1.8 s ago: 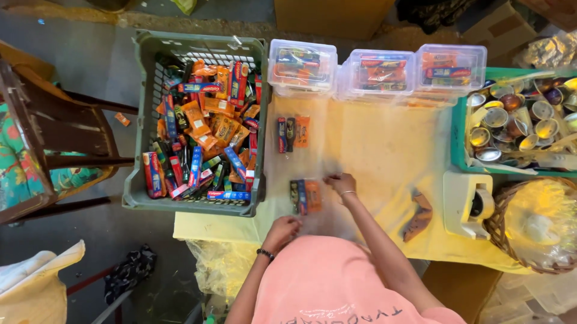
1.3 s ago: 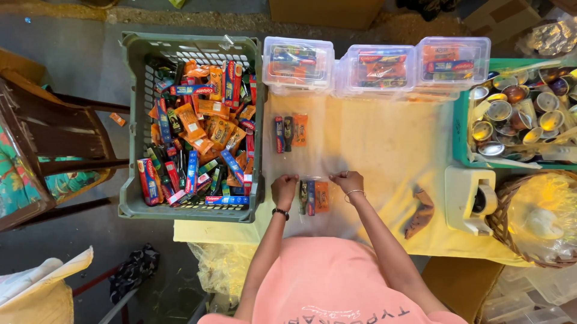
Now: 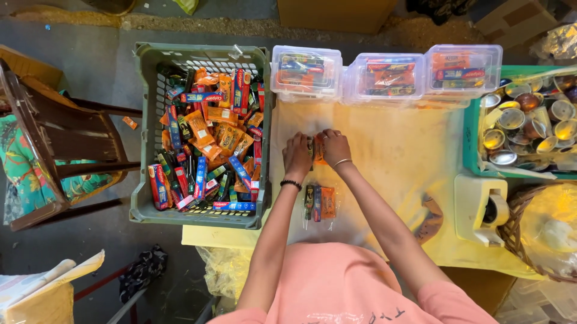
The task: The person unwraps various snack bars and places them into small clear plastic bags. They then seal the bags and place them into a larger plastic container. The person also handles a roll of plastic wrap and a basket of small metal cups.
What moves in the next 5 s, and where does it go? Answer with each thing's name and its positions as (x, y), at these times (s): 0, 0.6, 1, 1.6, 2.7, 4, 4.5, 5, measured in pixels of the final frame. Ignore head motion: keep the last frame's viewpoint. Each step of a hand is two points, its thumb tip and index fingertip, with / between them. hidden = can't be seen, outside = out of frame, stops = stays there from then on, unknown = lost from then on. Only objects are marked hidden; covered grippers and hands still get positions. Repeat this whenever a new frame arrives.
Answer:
clear bag with black, blue and orange packets: (319, 202) (319, 202) (319, 202) (319, 202) (319, 204) (311, 151) (311, 154) (314, 156)
left hand: (304, 150)/(303, 135) (301, 152)/(300, 136) (289, 136)/(285, 136) (285, 166)/(290, 172) (300, 187)/(300, 185) (299, 135)/(290, 127) (292, 158)/(290, 159) (301, 171)/(296, 172)
right hand: (326, 145)/(320, 135) (323, 142)/(318, 133) (326, 131)/(329, 132) (341, 162)/(342, 163) (337, 183)/(336, 184) (326, 127)/(331, 129) (326, 132)/(329, 133) (327, 133)/(331, 136)

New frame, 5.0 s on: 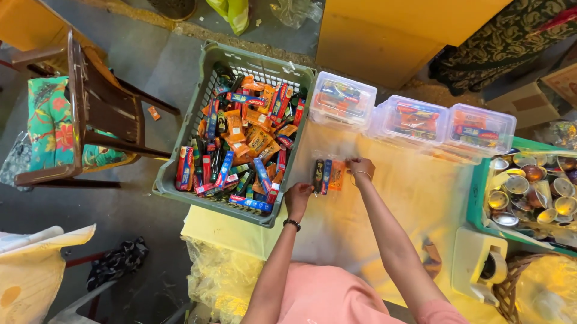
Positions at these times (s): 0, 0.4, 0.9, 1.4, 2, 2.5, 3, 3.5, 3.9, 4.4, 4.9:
clear bag with black, blue and orange packets: (328, 176) (330, 178) (323, 174) (318, 168) (320, 161) stops
blue and red toothpaste box: (262, 175) (262, 175) (262, 175) (262, 175) (260, 164) (259, 157) (378, 232) (389, 234) (410, 233) (401, 239) (395, 240)
brown cloth: (433, 258) (433, 258) (433, 258) (433, 258) (425, 270) (420, 269) (416, 272) (410, 265) (404, 234) (401, 238) (398, 238)
left hand: (313, 186)/(308, 185) (313, 182)/(309, 176) (305, 170)/(307, 172) (311, 185)/(299, 175) (271, 153)/(260, 154) (259, 155)/(252, 136) (363, 227)/(364, 217) (369, 231)/(371, 226) (432, 278)/(429, 271) unknown
right hand: (346, 158)/(348, 162) (347, 161)/(349, 166) (342, 167)/(341, 168) (347, 184)/(344, 188) (391, 249)/(398, 243) (415, 271)/(421, 263) (413, 274)/(414, 266) (404, 255)/(407, 249) (393, 235)/(393, 225) (381, 242)/(392, 230) (383, 240)/(391, 230)

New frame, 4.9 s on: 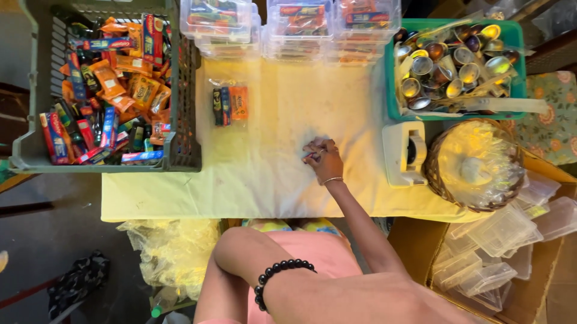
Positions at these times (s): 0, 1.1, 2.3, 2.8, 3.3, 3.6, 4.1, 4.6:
blue and red toothpaste box: (316, 153) (318, 153) (309, 141) (312, 136) (310, 139) (312, 139) (306, 144) (310, 139)
brown cloth: (313, 148) (310, 155) (308, 139) (302, 143) (309, 132) (305, 145) (309, 133) hidden
right hand: (308, 159)/(313, 147) (310, 163)/(306, 148) (310, 149)/(307, 141) (309, 149)/(303, 143) (312, 145)/(304, 135) (312, 151)/(306, 142) (308, 145)/(299, 138) (305, 151)/(303, 149)

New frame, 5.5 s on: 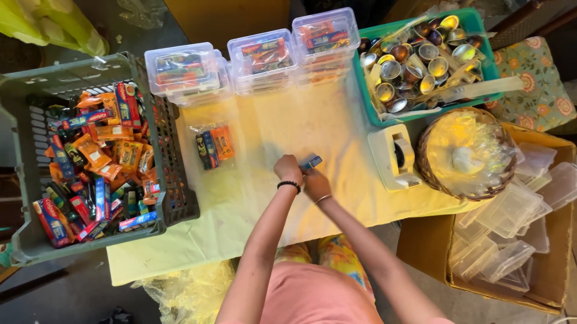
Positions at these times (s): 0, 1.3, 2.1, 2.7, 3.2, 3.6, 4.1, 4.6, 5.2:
blue and red toothpaste box: (309, 164) (317, 212) (272, 188) (274, 190) (280, 195) (275, 196) stops
brown cloth: hidden (342, 199) (276, 177) (283, 186) (297, 170) (307, 187) (302, 200) (304, 205) (303, 211)
left hand: (292, 168)/(294, 168) (313, 204)/(321, 203) (278, 178)/(288, 178) (270, 174)/(282, 175) (282, 176)/(288, 172) (287, 179)/(302, 187) (295, 185)/(306, 185) (299, 194)/(306, 195) (302, 202)/(306, 203)
right hand: (308, 176)/(304, 169) (355, 186)/(354, 182) (279, 173)/(294, 154) (283, 184)/(280, 172) (304, 155)/(295, 153) (334, 177)/(323, 171) (309, 192)/(311, 176) (314, 191)/(310, 196) (311, 196)/(306, 202)

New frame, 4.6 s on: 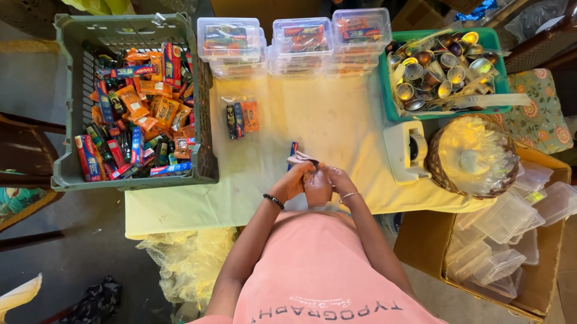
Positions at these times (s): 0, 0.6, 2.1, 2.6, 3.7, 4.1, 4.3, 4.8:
blue and red toothpaste box: (293, 155) (293, 155) (293, 155) (297, 148) (313, 114) stops
brown cloth: (313, 177) (312, 182) (315, 170) (324, 172) (322, 181) (323, 183) (326, 178) (309, 126)
left hand: (310, 165)/(316, 168) (312, 174)/(315, 175) (309, 169)/(314, 164) (305, 161)/(290, 146) (300, 129)/(292, 112) (297, 133)/(297, 120) stops
right hand: (324, 164)/(319, 170) (321, 168)/(315, 174) (320, 171)/(318, 168) (330, 176)/(329, 177) (327, 183)/(329, 186) (330, 181)/(332, 185) (333, 173)/(332, 174) (310, 132)/(309, 125)

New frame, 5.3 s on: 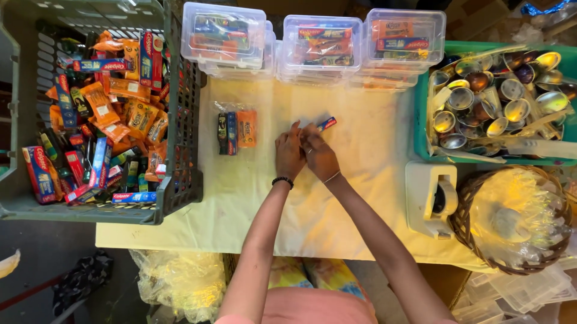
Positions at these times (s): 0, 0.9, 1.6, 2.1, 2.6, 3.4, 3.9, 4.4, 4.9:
blue and red toothpaste box: (320, 127) (310, 142) (318, 132) (342, 169) (336, 178) (336, 182) (315, 188) (284, 193) (307, 204)
brown cloth: (309, 133) (324, 135) (355, 134) (364, 156) (358, 168) (338, 169) (320, 190) (289, 207) (318, 193)
left hand: (301, 144)/(297, 122) (309, 152)/(306, 136) (310, 146)/(310, 136) (334, 183)/(335, 169) (334, 192)/(334, 180) (335, 200)/(332, 189) (302, 197)/(306, 195) (283, 184)/(286, 180) (301, 214)/(295, 195)
right hand: (317, 136)/(319, 125) (329, 136)/(321, 129) (350, 145)/(350, 138) (376, 155)/(362, 146) (372, 162)/(358, 146) (339, 162)/(330, 159) (320, 185)/(313, 180) (287, 203)/(294, 189) (316, 187)/(312, 183)

